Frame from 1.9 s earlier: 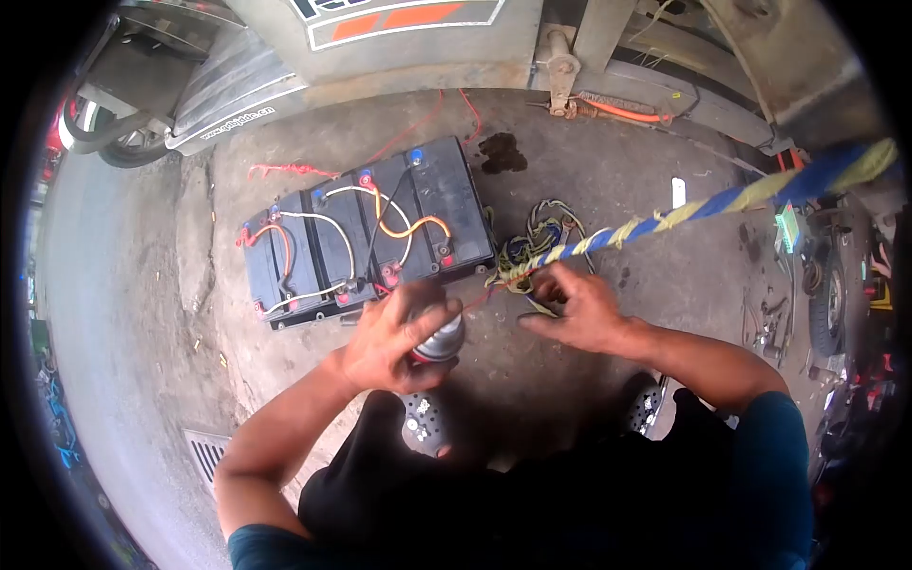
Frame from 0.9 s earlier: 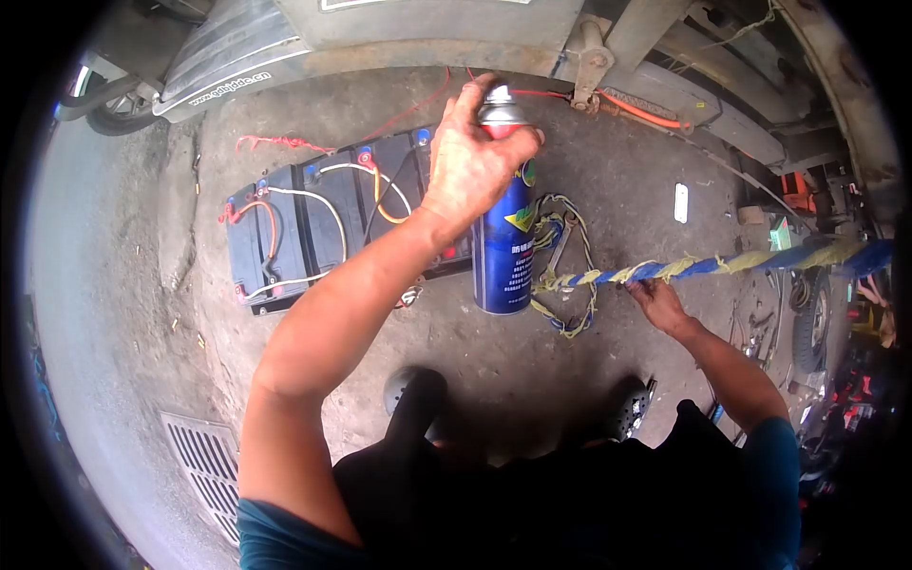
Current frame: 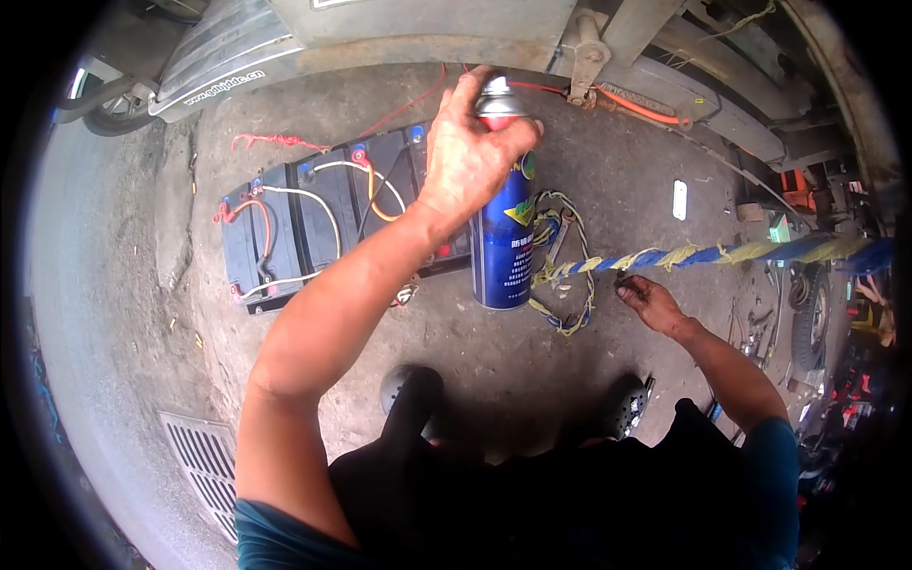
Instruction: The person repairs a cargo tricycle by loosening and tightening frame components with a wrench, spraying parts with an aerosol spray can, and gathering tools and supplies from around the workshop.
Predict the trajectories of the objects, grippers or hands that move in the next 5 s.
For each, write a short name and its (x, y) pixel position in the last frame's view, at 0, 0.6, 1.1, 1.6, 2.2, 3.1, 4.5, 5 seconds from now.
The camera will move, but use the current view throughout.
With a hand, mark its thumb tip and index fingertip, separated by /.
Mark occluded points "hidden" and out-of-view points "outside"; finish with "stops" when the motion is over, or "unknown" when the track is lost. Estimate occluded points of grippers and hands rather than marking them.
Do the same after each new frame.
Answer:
small metal pin: (623, 285) (623, 291) (626, 296) stops
right hand: (623, 293)/(625, 283) (622, 297)/(626, 287) (622, 301)/(627, 292) (622, 302)/(628, 294) (623, 304)/(628, 297) stops

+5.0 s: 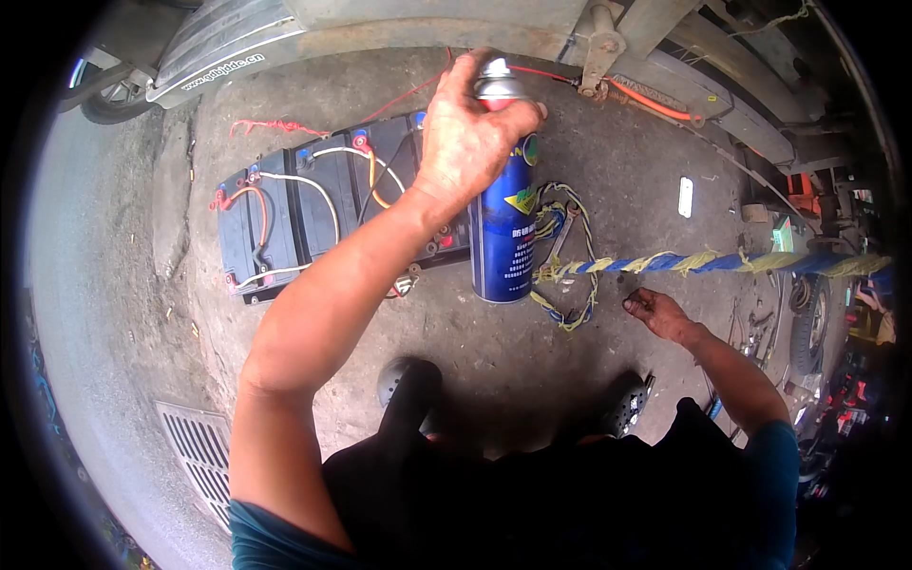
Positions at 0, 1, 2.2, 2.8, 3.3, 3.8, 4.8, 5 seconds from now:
blue aerosol spray can with red straw: (502, 199) (509, 199) (479, 246) (727, 357) (710, 341) (678, 379) (741, 332) (731, 336)
blue and yellow braided rope: (570, 266) (570, 266) (570, 266) (570, 266) (570, 266) (642, 346) (557, 238) (546, 275)
small metal pin: (631, 299) (632, 301) (661, 311) hidden hidden hidden hidden hidden
left hand: (537, 110)/(492, 61) (549, 112)/(508, 64) (467, 228)/(399, 119) (701, 368)/(749, 319) (636, 336)/(655, 306) (680, 323)/(692, 302) (600, 233)/(601, 227) (562, 295)/(580, 271)
right hand: (627, 306)/(634, 298) (629, 307)/(634, 303) (656, 324)/(661, 307) (664, 378)/(695, 337) (693, 356)/(715, 330) (666, 395)/(671, 358) (722, 338)/(729, 333) (718, 337)/(724, 334)

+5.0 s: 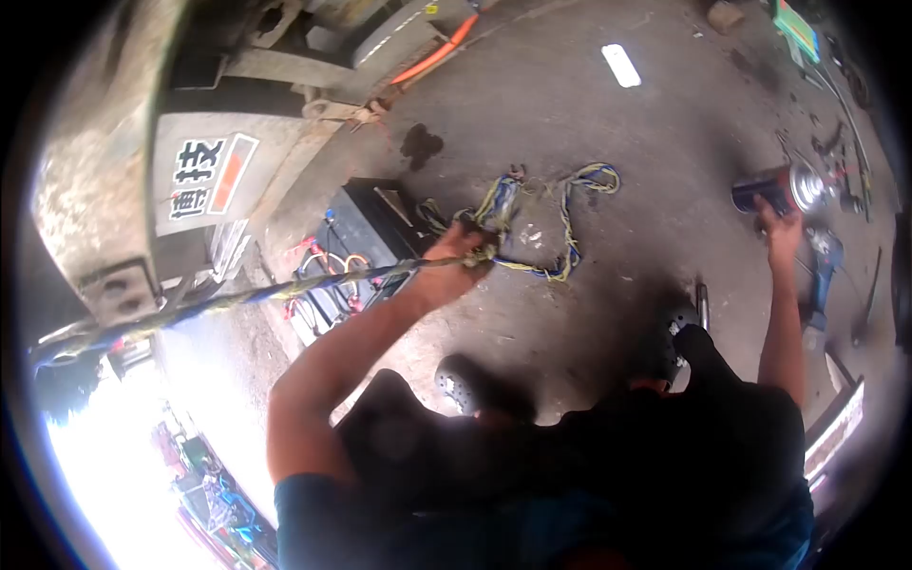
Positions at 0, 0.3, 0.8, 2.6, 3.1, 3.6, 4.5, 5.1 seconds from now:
blue and yellow braided rope: (487, 249) (489, 254) (462, 235) hidden hidden hidden hidden hidden
silver wrench: (507, 204) (507, 204) (507, 204) (507, 204) (507, 204) (512, 215) (401, 155) (407, 122)
left hand: (487, 266)/(493, 236) (489, 256)/(478, 220) (507, 314)/(520, 290) unknown
right hand: (760, 200)/(772, 190) (750, 251)/(771, 236) (513, 321)/(493, 245) unknown

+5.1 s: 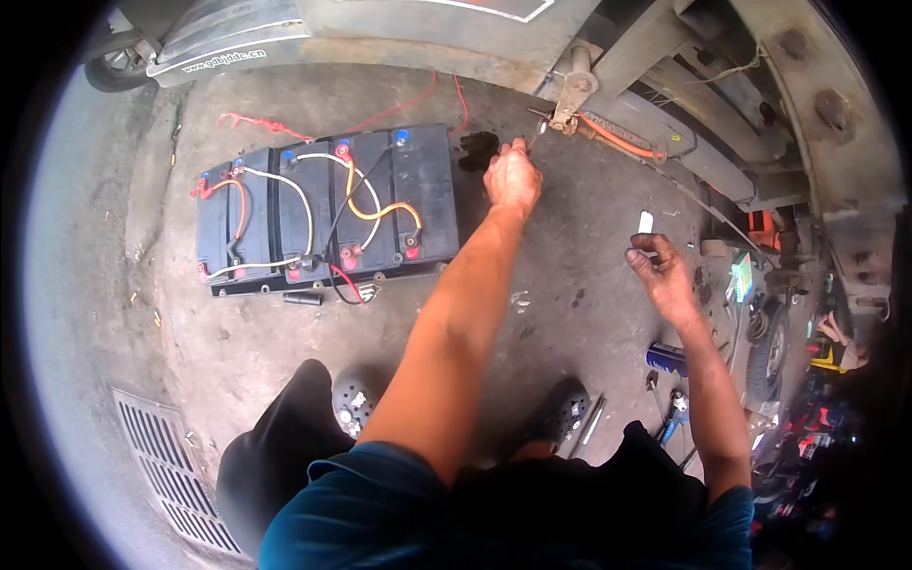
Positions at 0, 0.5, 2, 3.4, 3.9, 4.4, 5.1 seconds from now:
silver wrench: (533, 141) (532, 126) (540, 134) (511, 150) (516, 243) (536, 273) (536, 287)
small metal pin: (643, 254) (627, 276) (617, 295) (626, 281) hidden hidden hidden
left hand: (527, 169)/(523, 154) (526, 139)/(525, 122) (536, 163)/(530, 155) (536, 152)/(529, 166) (516, 260)/(511, 258) (531, 291)/(531, 279) (534, 303)/(535, 287)
right hand: (634, 256)/(639, 245) (618, 280)/(621, 269) (606, 299)/(608, 287) (615, 285)/(619, 272) (725, 293)/(704, 225) (877, 341)/(843, 238) (880, 340)/(837, 248)

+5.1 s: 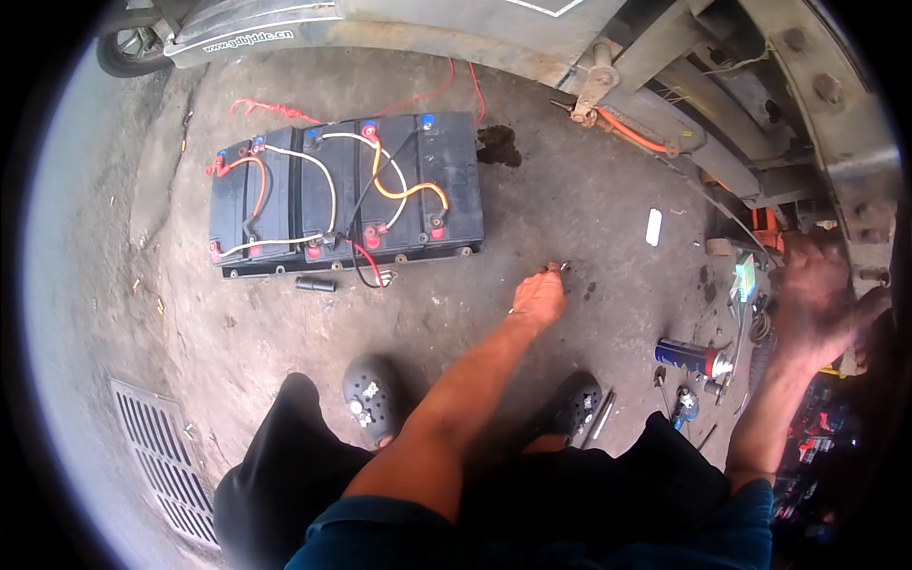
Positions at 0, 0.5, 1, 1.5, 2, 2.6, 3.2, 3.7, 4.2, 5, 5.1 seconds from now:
silver wrench: (550, 278) (549, 281) (550, 284) (527, 292) (527, 292) (527, 292) hidden hidden hidden hidden hidden
left hand: (550, 292)/(551, 277) (552, 292)/(551, 275) (554, 292)/(555, 274) (495, 9)/outside unknown
right hand: (885, 304)/(840, 224) (890, 291)/(849, 225) (891, 300)/(858, 223) (888, 302)/(856, 230) (892, 294)/(852, 244) unknown

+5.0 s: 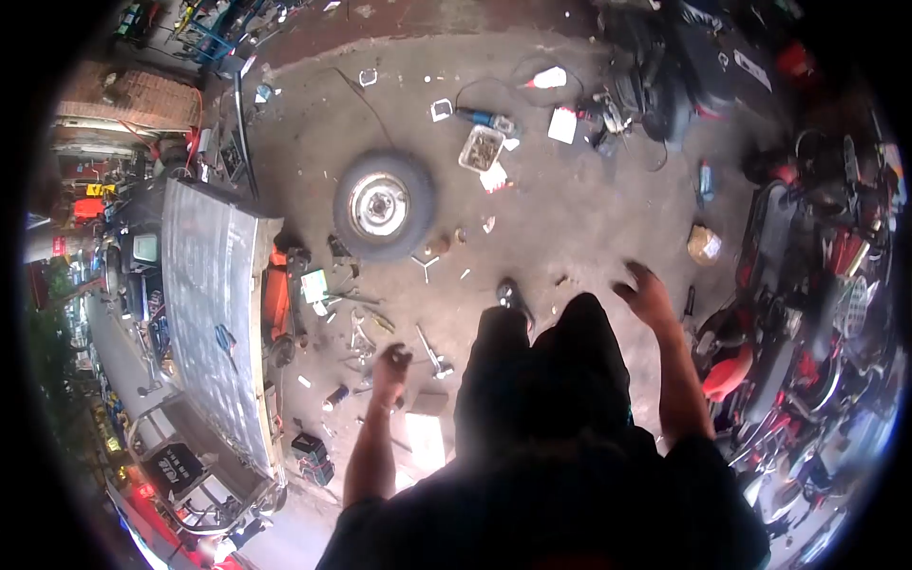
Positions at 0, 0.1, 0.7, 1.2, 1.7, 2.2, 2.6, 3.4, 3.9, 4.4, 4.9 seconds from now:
left hand: (411, 357)/(405, 349) (397, 298)/(392, 289) (416, 186)/(406, 191) (334, 136)/(331, 142) (269, 52)/(266, 60) outside/(285, 7) (300, 13)/(298, 20) outside/(249, 4) (252, 9)/(253, 12) outside (222, 15)/(224, 20)
right hand: (618, 290)/(628, 266) (659, 298)/(665, 293) (642, 50)/(637, 50) unknown

